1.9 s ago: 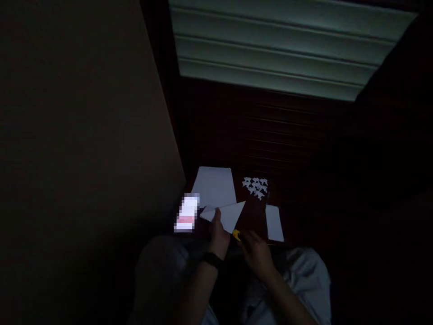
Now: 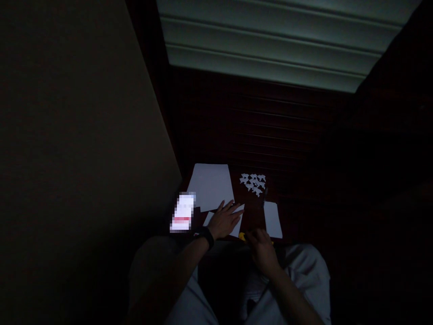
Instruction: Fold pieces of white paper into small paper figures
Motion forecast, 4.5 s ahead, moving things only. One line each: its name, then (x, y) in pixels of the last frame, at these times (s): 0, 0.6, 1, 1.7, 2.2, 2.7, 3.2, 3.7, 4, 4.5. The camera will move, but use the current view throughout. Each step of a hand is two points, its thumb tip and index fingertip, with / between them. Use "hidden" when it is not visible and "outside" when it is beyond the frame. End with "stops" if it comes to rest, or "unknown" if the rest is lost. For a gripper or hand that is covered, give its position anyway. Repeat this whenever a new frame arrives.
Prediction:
yellow utility knife: (245, 237) (245, 239) (245, 239) (246, 242) (246, 246) (245, 245) (244, 245) (244, 246) stops
right hand: (252, 243)/(245, 232) (252, 246)/(246, 234) (252, 248)/(246, 235) (254, 252)/(247, 238) (255, 255)/(248, 241) (256, 256)/(247, 240) (252, 254)/(245, 242) (252, 255)/(245, 244) stops

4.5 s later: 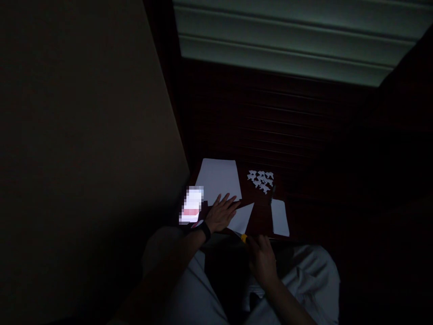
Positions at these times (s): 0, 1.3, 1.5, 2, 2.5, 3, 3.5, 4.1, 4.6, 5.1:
folded white paper sheet: hidden (240, 220) (241, 220) (242, 219) (244, 224) (236, 202) (226, 205) (226, 211) stops
yellow utility knife: (246, 240) (242, 244) (247, 247) (282, 207) (280, 205) (283, 216) (283, 216) hidden hidden hidden
white paper offcut strip: hidden hidden hidden (216, 214) (218, 216) (242, 224) (268, 210) (278, 209) (278, 212) (278, 213)
right hand: (255, 250)/(248, 237) (249, 251)/(243, 241) (254, 252)/(249, 242) (282, 211)/(285, 213) (280, 206)/(286, 208) (244, 217)/(246, 216) (268, 218)/(265, 223) (281, 220)/(280, 220) (286, 222)/(287, 219) (282, 226)/(288, 214)

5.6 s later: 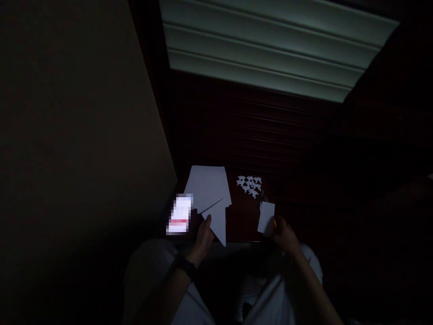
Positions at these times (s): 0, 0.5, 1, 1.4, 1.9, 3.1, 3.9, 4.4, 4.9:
folded white paper sheet: (217, 220) (217, 220) (217, 220) (217, 219) (221, 220) (227, 213) stops
yellow utility knife: hidden (273, 218) (275, 217) (273, 209) (268, 210) (268, 219) stops
left hand: (211, 217)/(215, 213) (211, 217)/(214, 213) (212, 217)/(215, 213) (212, 217)/(216, 213) (218, 218)/(223, 214) stops
right hand: (275, 231)/(278, 217) (274, 224)/(277, 220) (276, 225)/(279, 219) (270, 221)/(276, 215) (252, 222)/(257, 213) (234, 248)/(234, 244) (235, 235)/(235, 237) (237, 237)/(237, 239) (245, 234)/(242, 236)

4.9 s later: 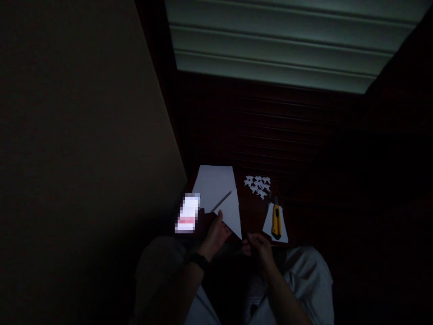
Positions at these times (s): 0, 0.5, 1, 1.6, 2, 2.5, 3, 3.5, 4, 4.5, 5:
folded white paper sheet: (231, 211) (239, 222) (240, 225) (240, 226) (240, 225) (239, 228) (238, 229) (233, 222) (233, 221) (236, 223) (243, 219)
left hand: (224, 214)/(231, 213) (229, 216)/(236, 215) (226, 216)/(231, 215) (227, 218)/(231, 216) (228, 218)/(230, 216) (232, 225)/(232, 215) (235, 228)/(236, 224) (232, 223)/(232, 216) stops
right hand: (252, 236)/(250, 238) (249, 216)/(252, 210) (250, 219)/(254, 212) (250, 219)/(254, 213) (251, 219)/(253, 213) (249, 221)/(250, 212) (247, 221)/(247, 216) (242, 231)/(246, 212) (236, 239)/(244, 214) (248, 224)/(248, 214) (261, 218)/(254, 216)

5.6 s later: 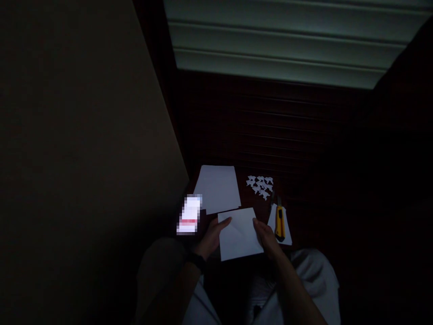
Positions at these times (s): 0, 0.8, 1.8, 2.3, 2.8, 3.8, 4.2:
folded white paper sheet: (239, 234) (239, 224) (244, 227) (242, 209) (236, 222) (236, 231) (235, 236)
left hand: (229, 219)/(232, 215) (222, 215)/(227, 212) (225, 227)/(226, 226) (229, 223)/(230, 221) (221, 214)/(222, 214) (218, 218)/(219, 213) (214, 231)/(217, 225)
right hand: (257, 222)/(251, 222) (257, 226)/(254, 221) (266, 218)/(262, 216) (257, 221)/(253, 217) (254, 229)/(249, 227) (253, 238)/(249, 226) (255, 239)/(250, 232)

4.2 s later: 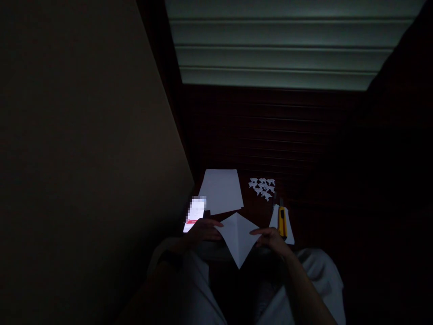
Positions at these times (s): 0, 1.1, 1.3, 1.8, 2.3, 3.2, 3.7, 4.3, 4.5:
folded white paper sheet: (238, 237) (241, 225) (241, 227) (242, 231) stops
left hand: (218, 231)/(221, 225) (223, 240)/(223, 237) (228, 245)/(229, 239) (238, 226)/(237, 218) (239, 222)/(237, 215) stops
right hand: (259, 239)/(253, 233) (266, 232)/(266, 232) stops

